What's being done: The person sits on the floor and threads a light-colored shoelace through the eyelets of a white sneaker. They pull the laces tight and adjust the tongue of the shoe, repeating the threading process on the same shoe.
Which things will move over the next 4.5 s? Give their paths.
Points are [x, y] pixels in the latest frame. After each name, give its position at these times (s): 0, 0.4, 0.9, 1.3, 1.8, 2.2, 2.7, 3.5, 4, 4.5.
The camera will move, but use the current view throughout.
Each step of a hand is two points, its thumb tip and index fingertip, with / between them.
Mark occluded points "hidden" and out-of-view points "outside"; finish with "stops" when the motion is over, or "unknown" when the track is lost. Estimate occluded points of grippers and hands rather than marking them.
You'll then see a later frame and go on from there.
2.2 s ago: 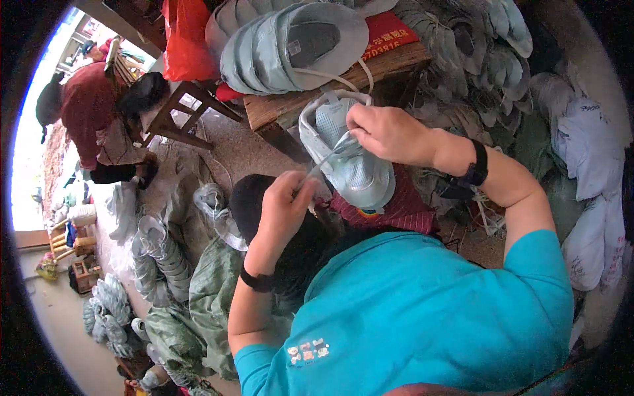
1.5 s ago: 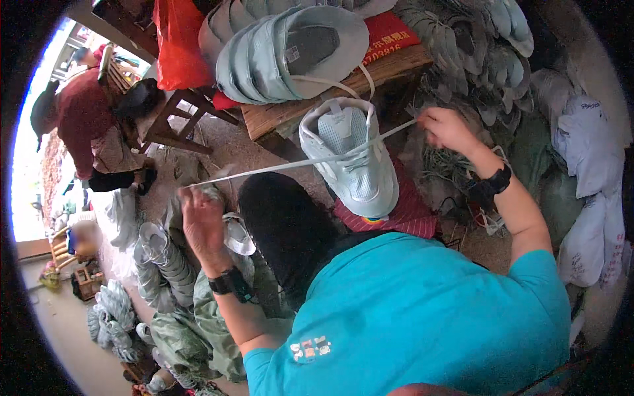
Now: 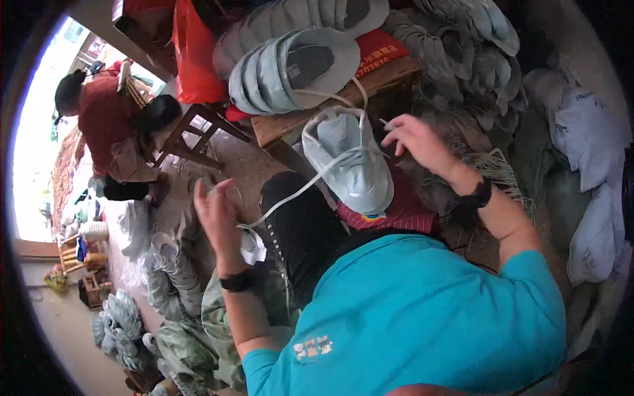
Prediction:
pale blue-gray shoelace: [342, 158] [348, 158] [348, 160] [349, 156] [351, 159] [351, 157] [337, 165] [337, 148] [331, 170] [336, 170]
left hand: [213, 197]/[204, 183] [315, 166]/[320, 167] [325, 167]/[326, 174] [331, 163]/[325, 166] [329, 161]/[328, 150] [329, 154]/[325, 154] [295, 143]/[305, 148] [334, 156]/[329, 148] [310, 168]/[310, 160] [333, 154]/[330, 151]
right hand: [402, 128]/[395, 123] [373, 145]/[377, 146] [371, 147]/[372, 143] [374, 140]/[370, 135] [379, 135]/[371, 130] [361, 138]/[367, 135] [356, 138]/[354, 133] [345, 146]/[341, 136] [287, 242]/[283, 239] [297, 266]/[290, 262]

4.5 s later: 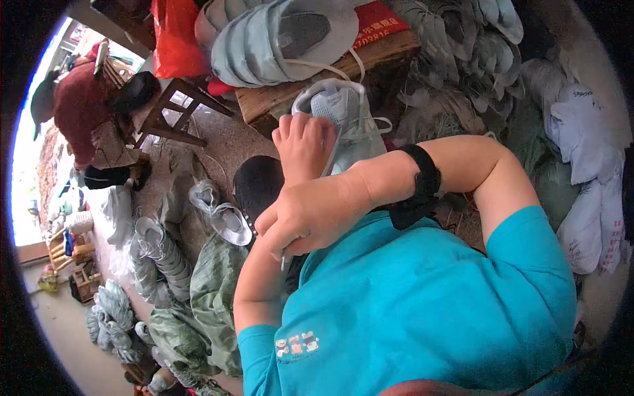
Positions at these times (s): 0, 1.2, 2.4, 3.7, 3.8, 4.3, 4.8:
pale blue-gray shoelace: [335, 148] [343, 139] [346, 118] [340, 131] [340, 126] [342, 134] [342, 126]
left hand: [328, 129]/[324, 126] [338, 126]/[335, 124] [285, 134]/[278, 138] [312, 143]/[303, 138] [293, 135]/[286, 133] [319, 138]/[317, 131] [304, 163]/[304, 154]
right hand: [293, 255]/[285, 251] [357, 118]/[360, 114] [448, 62]/[450, 55] [367, 120]/[366, 121] [363, 105]/[364, 99] [354, 112]/[352, 109] [383, 108]/[381, 108]

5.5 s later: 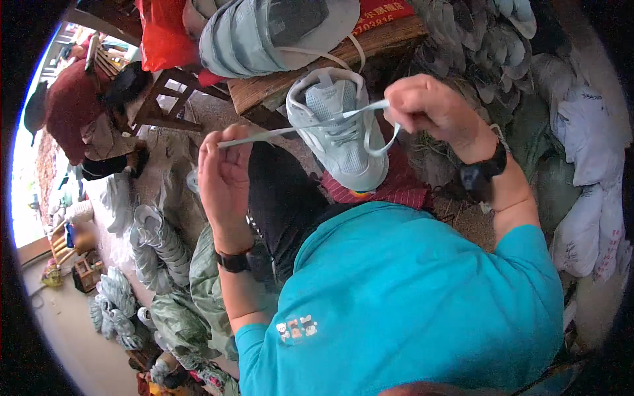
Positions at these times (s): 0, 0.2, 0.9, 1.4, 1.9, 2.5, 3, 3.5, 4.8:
pale gray-white sneaker upper: [340, 131] [340, 131] [343, 130] [342, 130] [340, 133] [341, 132] [341, 142] [349, 141] [340, 132]
pale blue-gray shoelace: [337, 119] [335, 116] [340, 116] [337, 119] [335, 124] [336, 124] [316, 121] [335, 123] [338, 119]
left hand: [211, 145]/[217, 135] [184, 159]/[187, 147] [195, 170]/[186, 163] [306, 130]/[306, 133] [308, 128]/[303, 127] [305, 127]/[297, 122] [294, 78]/[303, 87] [313, 102]/[327, 94] [302, 116]/[293, 122]
right hand: [397, 106]/[415, 125] [416, 51]/[430, 69] [472, 81]/[465, 76] [369, 103]/[369, 105] [361, 109]/[361, 103] [364, 110]/[363, 96] [321, 118]/[318, 117] [296, 80]/[290, 79] [369, 93]/[365, 90]

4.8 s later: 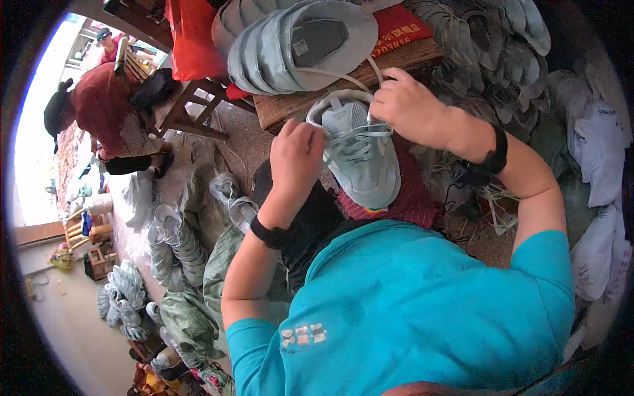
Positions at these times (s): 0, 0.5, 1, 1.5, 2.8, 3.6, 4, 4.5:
pale gray-white sneaker upper: [357, 150] [356, 150] [355, 151] [359, 153] [474, 55] [403, 23] [434, 40] [401, 64]
cream bundling cord: hidden hidden hidden hidden [368, 87] [383, 77] [358, 87] hidden
left hand: [321, 134]/[313, 139] [317, 136]/[312, 142] [322, 133]/[311, 131] [326, 133]/[319, 133] [350, 80]/[355, 66] [352, 80]/[348, 72] [342, 74]/[336, 77] [350, 87]/[339, 70]
right hand: [384, 114]/[381, 111] [385, 119]/[377, 105] [379, 119]/[380, 111] [366, 103]/[368, 108] [541, 76]/[494, 45] [325, 45]/[341, 16] [407, 35]/[379, 33] [354, 74]/[364, 79]

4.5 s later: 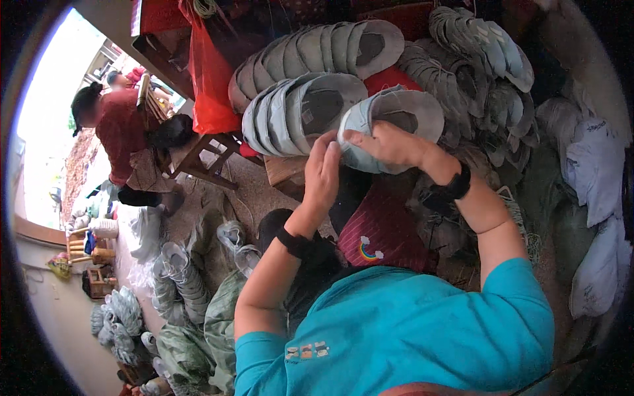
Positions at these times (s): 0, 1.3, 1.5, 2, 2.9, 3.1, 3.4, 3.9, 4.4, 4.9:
pale gray-white sneaker upper: [390, 127] [343, 97] [333, 91] [340, 100] [339, 109] [340, 107] [340, 109] [345, 109] [353, 106] [388, 91]
cream bundling cord: hidden [373, 141] [348, 106] [351, 139] [362, 137] [371, 124] [375, 121] [363, 153] [429, 114] [439, 145]
left hand: [346, 151]/[337, 135] [326, 158]/[333, 139] [333, 138]/[336, 126] [336, 144]/[342, 126] [330, 150]/[335, 129] [331, 145]/[335, 126] [329, 146]/[332, 126] [334, 142]/[336, 127] [343, 145]/[340, 130] [253, 239]/[250, 233]
right hand: [349, 139]/[359, 142] [324, 133]/[340, 120] [357, 114]/[360, 119] [363, 141]/[360, 143] [372, 141]/[374, 150] [380, 127]/[377, 136] [385, 122]/[378, 128] [378, 154]/[376, 155] [461, 120]/[463, 119] [446, 153]/[451, 157]

